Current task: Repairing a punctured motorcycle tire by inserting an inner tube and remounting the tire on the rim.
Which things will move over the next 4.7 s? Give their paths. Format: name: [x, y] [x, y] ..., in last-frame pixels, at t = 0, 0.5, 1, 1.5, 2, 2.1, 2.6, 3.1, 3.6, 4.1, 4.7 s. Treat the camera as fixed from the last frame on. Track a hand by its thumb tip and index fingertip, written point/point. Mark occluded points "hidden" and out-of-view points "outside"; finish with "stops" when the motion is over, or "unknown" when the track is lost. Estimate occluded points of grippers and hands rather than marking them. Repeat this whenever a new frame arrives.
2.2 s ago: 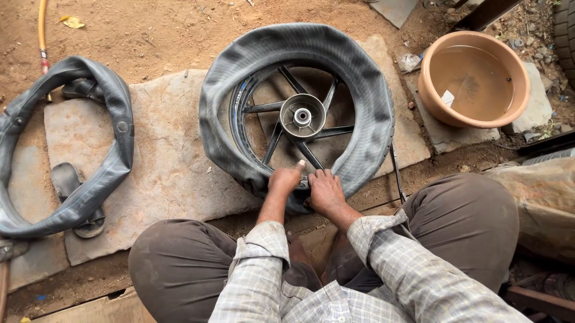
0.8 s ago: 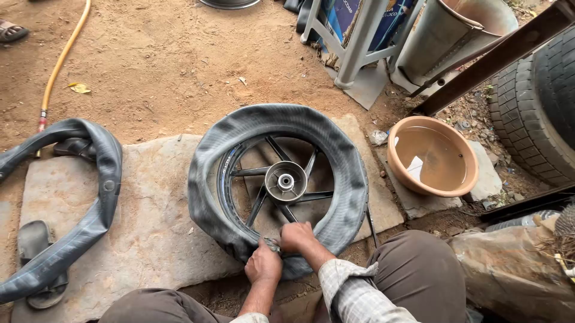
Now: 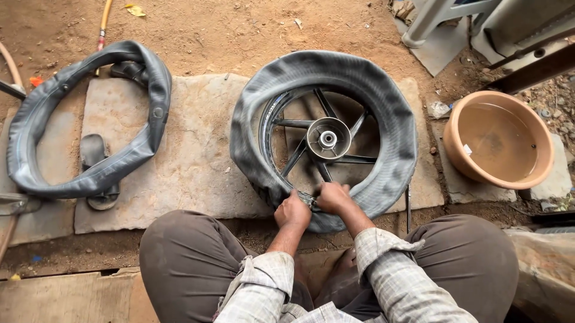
small metal valve nut: hidden hidden hidden hidden hidden hidden hidden [299, 189] [303, 186] [305, 187] [316, 184]
left hand: [301, 204]/[294, 193] [301, 204]/[295, 192] [299, 204]/[293, 194] [300, 204]/[293, 192] [302, 205]/[294, 196] [302, 204]/[294, 194] [310, 200]/[296, 187] [307, 173]/[307, 176] [291, 162]/[308, 170] [290, 163]/[308, 172] [293, 162]/[302, 170]
right hand: [315, 197]/[308, 192] [316, 197]/[307, 191] [319, 196]/[307, 189] [314, 191]/[309, 186] [310, 198]/[316, 195] [314, 199]/[312, 195] [327, 187]/[322, 182] [351, 155]/[348, 146] [311, 188]/[307, 178] [319, 177]/[316, 174] [314, 185]/[315, 181]

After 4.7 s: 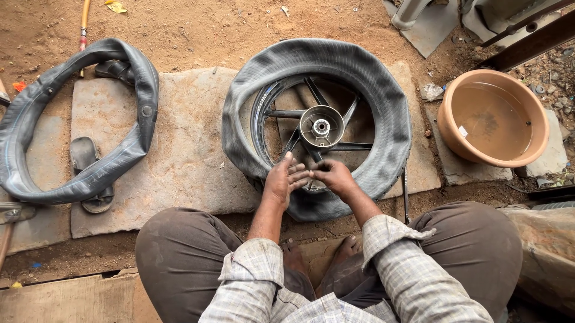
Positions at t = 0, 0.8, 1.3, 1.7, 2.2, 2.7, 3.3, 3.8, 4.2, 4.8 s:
small metal valve nut: [311, 174] [306, 187] hidden hidden hidden hidden hidden hidden hidden hidden
left hand: [286, 152]/[296, 160] [308, 186]/[308, 188] [309, 190]/[311, 184] [312, 188]/[309, 182] [311, 187]/[308, 179] [311, 190]/[308, 182] [313, 187]/[303, 163] stops
right hand: [309, 175]/[310, 171] [309, 189]/[317, 188] [321, 170]/[317, 168] [314, 181]/[311, 176] [314, 181]/[310, 177] [309, 182]/[317, 182] [315, 178]/[317, 174] [315, 173]/[324, 174] [316, 169]/[321, 167] [314, 174]/[317, 168]

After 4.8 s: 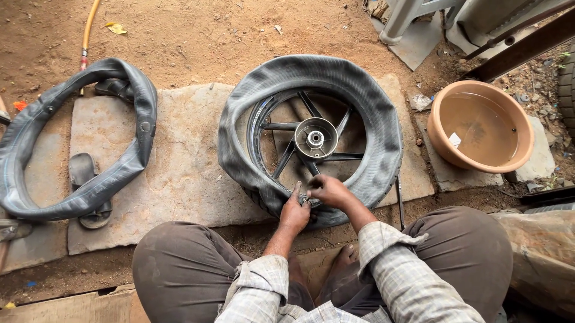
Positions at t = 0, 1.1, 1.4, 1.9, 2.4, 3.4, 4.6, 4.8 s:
left hand: [309, 204]/[297, 180] [310, 203]/[299, 183] [301, 192]/[292, 207] [303, 199]/[302, 209] stops
right hand: [309, 190]/[312, 184] [308, 200]/[312, 195] [306, 198]/[309, 195] [305, 200]/[315, 195] [306, 204]/[316, 196] [305, 196]/[308, 190] stops

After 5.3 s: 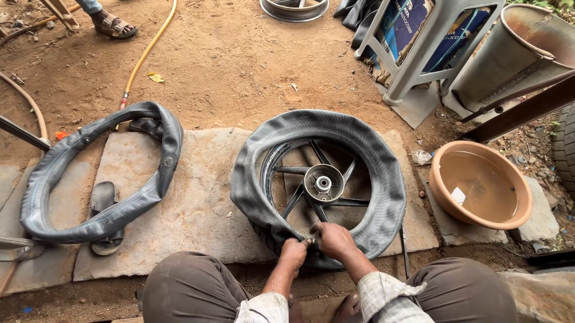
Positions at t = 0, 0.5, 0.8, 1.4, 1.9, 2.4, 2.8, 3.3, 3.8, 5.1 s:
right hand: [317, 236]/[313, 230] [316, 237]/[322, 231] [316, 238]/[325, 233] [315, 235]/[326, 235] [317, 237]/[326, 232] [317, 239]/[325, 232] [315, 237]/[327, 233] [318, 239]/[326, 237] [314, 242]/[325, 234] [317, 239]/[327, 244]

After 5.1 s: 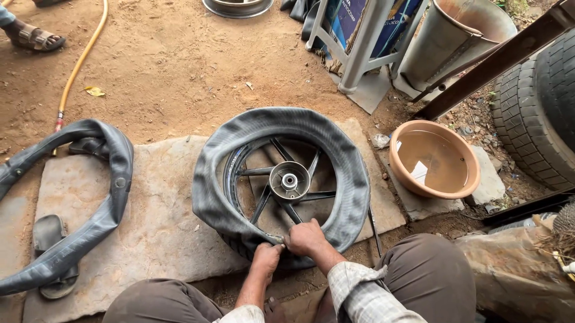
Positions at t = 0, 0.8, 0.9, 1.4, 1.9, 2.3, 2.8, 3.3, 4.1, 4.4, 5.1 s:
left hand: [282, 245]/[281, 251] [282, 247]/[282, 253] [282, 246]/[283, 252] [283, 247]/[284, 251] [283, 247]/[283, 251] [283, 247]/[282, 251] [283, 246]/[281, 251] [282, 248]/[282, 254] [284, 245]/[285, 251] [285, 245]/[286, 251] [240, 195]/[220, 201]
right hand: [286, 239]/[297, 243] [285, 241]/[296, 237] [285, 240]/[299, 244] [287, 242]/[294, 242] [286, 243]/[294, 243] [287, 242]/[297, 245] [286, 242]/[295, 238] [286, 243]/[296, 240] [286, 240]/[294, 237] [290, 244]/[293, 235] [318, 195]/[327, 186]

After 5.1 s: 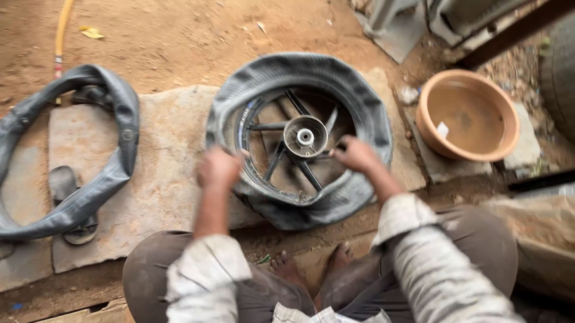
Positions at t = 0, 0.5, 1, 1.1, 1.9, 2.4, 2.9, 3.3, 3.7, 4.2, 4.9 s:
grey ribbed inner tube: [298, 139] [303, 130] [306, 121] [306, 120] [302, 122] [304, 127] [287, 141] [285, 138] [300, 130] [292, 130] [295, 109]
left hand: [247, 154]/[226, 159] [246, 161]/[209, 165] [239, 159]/[199, 155] [237, 159]/[202, 155] [230, 147]/[200, 138] [236, 152]/[203, 142] [233, 150]/[202, 155] [216, 147]/[196, 152] [221, 147]/[203, 156] [206, 138]/[197, 140] [288, 217]/[293, 198]
right hand: [332, 153]/[342, 143] [378, 139]/[398, 136] [390, 132]/[408, 125] [386, 134]/[401, 129] [385, 126]/[399, 120] [367, 139]/[376, 126] [309, 231]/[315, 211] [306, 226]/[309, 209] [309, 195]/[314, 180] [305, 197]/[308, 194] [298, 167]/[301, 164]

